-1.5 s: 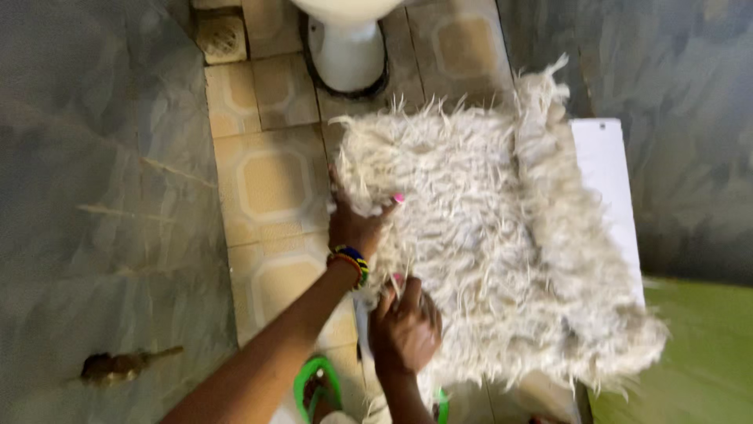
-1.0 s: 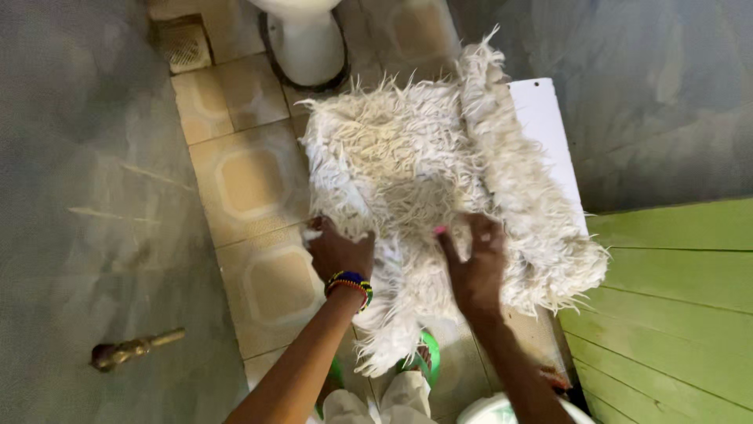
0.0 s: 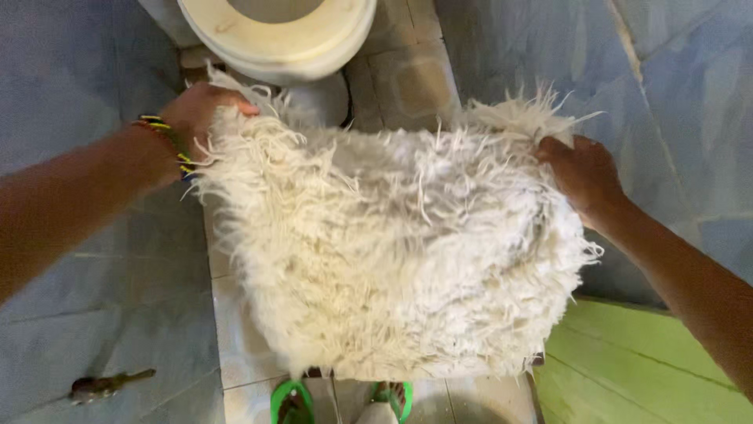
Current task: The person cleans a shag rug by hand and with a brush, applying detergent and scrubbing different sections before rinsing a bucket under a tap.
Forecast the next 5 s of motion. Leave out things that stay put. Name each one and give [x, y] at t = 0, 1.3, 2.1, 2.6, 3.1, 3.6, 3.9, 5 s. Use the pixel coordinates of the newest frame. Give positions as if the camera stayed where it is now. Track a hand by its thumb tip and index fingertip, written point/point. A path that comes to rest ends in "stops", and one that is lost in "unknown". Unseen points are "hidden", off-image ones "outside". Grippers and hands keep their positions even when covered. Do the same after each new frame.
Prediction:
white shag rug: [400, 241] [425, 234] [423, 233] [393, 225] [407, 217] [394, 224] [388, 229] [421, 266]
left hand: [249, 135]/[258, 109] [293, 224]/[286, 221] [374, 250]/[352, 218] [343, 198]/[354, 165] [353, 307]/[350, 269] [346, 249]/[319, 217] [369, 280]/[385, 243] [341, 271]/[324, 243]
right hand: [541, 153]/[548, 167] [526, 245]/[543, 255] [408, 246]/[413, 213] [375, 253]/[383, 220] [370, 183]/[379, 156] [465, 272]/[465, 240] [405, 263]/[434, 241] [397, 230]/[400, 216]

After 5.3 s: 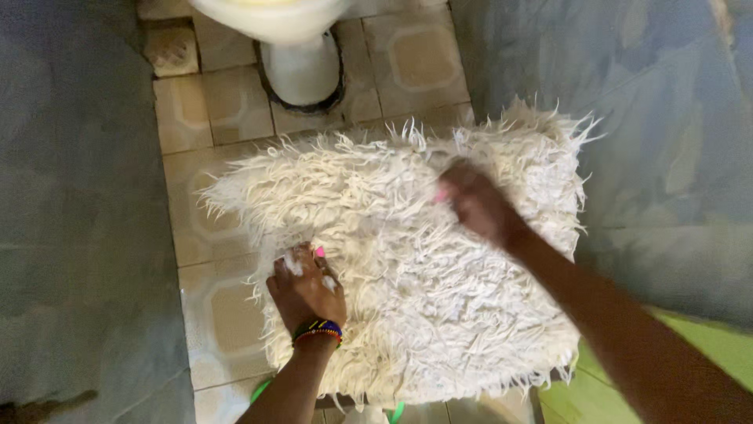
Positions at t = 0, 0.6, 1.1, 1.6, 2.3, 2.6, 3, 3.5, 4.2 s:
white shag rug: [418, 261] [402, 263] [398, 256] [397, 259] [411, 251] [427, 240] [442, 242] [440, 225] [402, 203]
left hand: [328, 268]/[304, 243] [320, 274]/[295, 245] [315, 277]/[286, 253] [310, 282]/[279, 255] [240, 261]/[247, 264] [245, 253]/[275, 263] [282, 230]/[296, 224] [245, 242]/[265, 213] [216, 235]/[256, 227]
right hand: [460, 195]/[443, 190] [552, 284]/[543, 282] [444, 341]/[423, 326] [407, 307]/[394, 296] [435, 267]/[417, 249] [396, 294]/[393, 279] [401, 256]/[403, 232] [235, 274]/[235, 233] [211, 223]/[219, 192]

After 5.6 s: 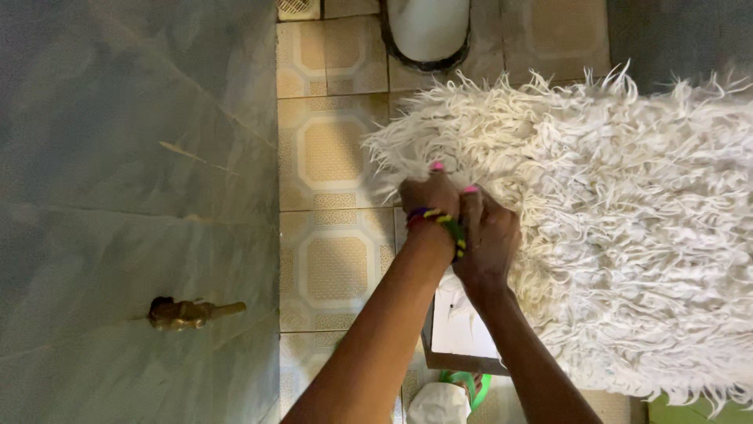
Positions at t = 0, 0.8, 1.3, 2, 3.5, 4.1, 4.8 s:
white shag rug: [594, 233] [619, 300] [613, 333] [620, 312] [615, 315] [615, 310] [612, 319]
left hand: [438, 169]/[431, 191] [455, 223]/[437, 182] [595, 329]/[607, 282] [612, 323]/[624, 284] [566, 227]/[566, 191] [539, 233]/[564, 190] [536, 244]/[563, 202]
right hand: [473, 186]/[465, 205] [494, 285]/[486, 281] [684, 271]/[716, 246] [632, 381]/[644, 349] [744, 242]/[733, 229] outside/[741, 214] [637, 336]/[616, 313]

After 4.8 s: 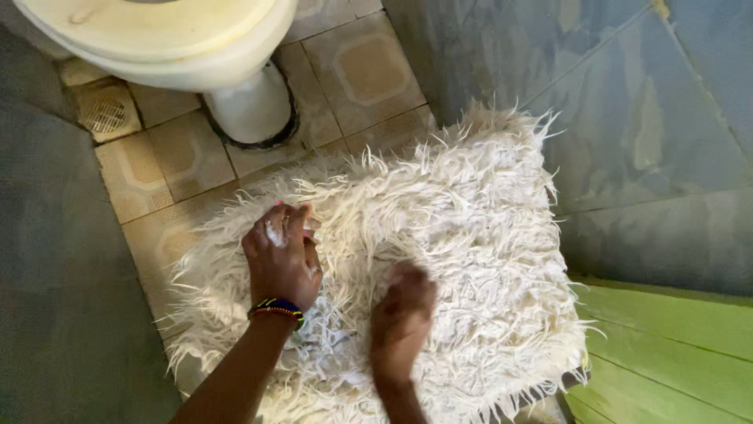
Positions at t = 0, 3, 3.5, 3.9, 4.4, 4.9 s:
white shag rug: [391, 289] [382, 268] [384, 266] [375, 262] [376, 269] [384, 268]
left hand: [310, 251]/[307, 208] [347, 320]/[300, 269] [345, 318]/[302, 271] [339, 313]/[299, 269] [343, 314]/[304, 271] [341, 319]/[310, 267]
right hand: [412, 295]/[399, 280] [487, 317]/[479, 310] [387, 379]/[381, 354] [434, 354]/[425, 348] [521, 273]/[506, 276] [438, 335]/[427, 325]

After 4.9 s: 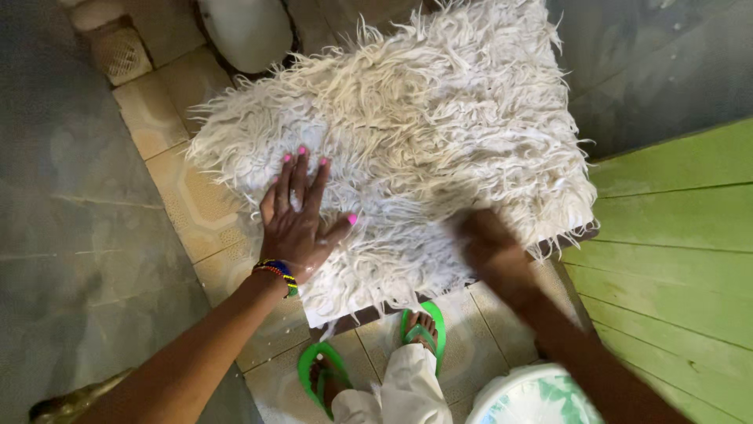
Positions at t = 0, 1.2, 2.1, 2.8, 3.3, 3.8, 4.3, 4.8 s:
white shag rug: [406, 165] [421, 155] [410, 164] [408, 165] [393, 165] [372, 156] [382, 157] [370, 148]
left hand: [355, 217]/[322, 156] [357, 215]/[328, 151] [345, 225]/[326, 158] [348, 227]/[327, 164] [340, 220]/[315, 167] [310, 241]/[296, 202] [330, 256]/[304, 202] [300, 252]/[291, 227]
right hand: [456, 242]/[445, 231] [310, 327]/[298, 294] [487, 225]/[474, 225] [535, 214]/[525, 216] [387, 271]/[382, 263] [319, 301]/[311, 275] [428, 229]/[421, 227] [511, 192]/[495, 197]

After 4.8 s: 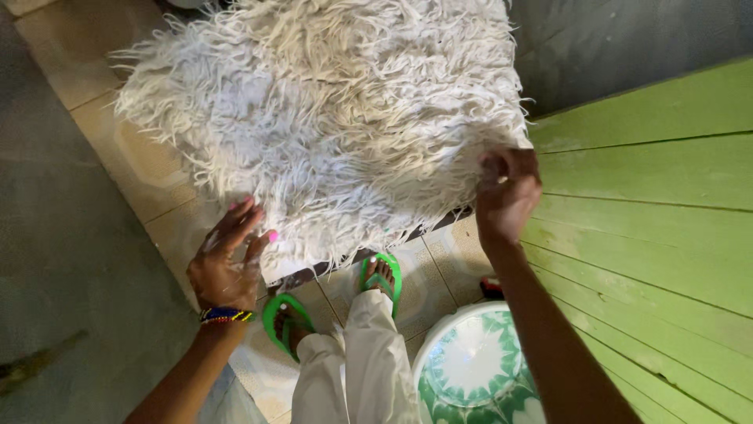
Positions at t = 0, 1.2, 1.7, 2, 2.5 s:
white shag rug: [341, 120] [376, 122] [417, 120] [384, 124] [397, 136]
left hand: [269, 233]/[257, 207] [258, 238]/[253, 214] [280, 257]/[277, 253] [195, 315]/[189, 294] [260, 242]/[257, 230]
right hand: [489, 167]/[473, 172] [349, 273]/[345, 270] [305, 274]/[303, 258] [432, 180]/[431, 177] [236, 322]/[225, 302]

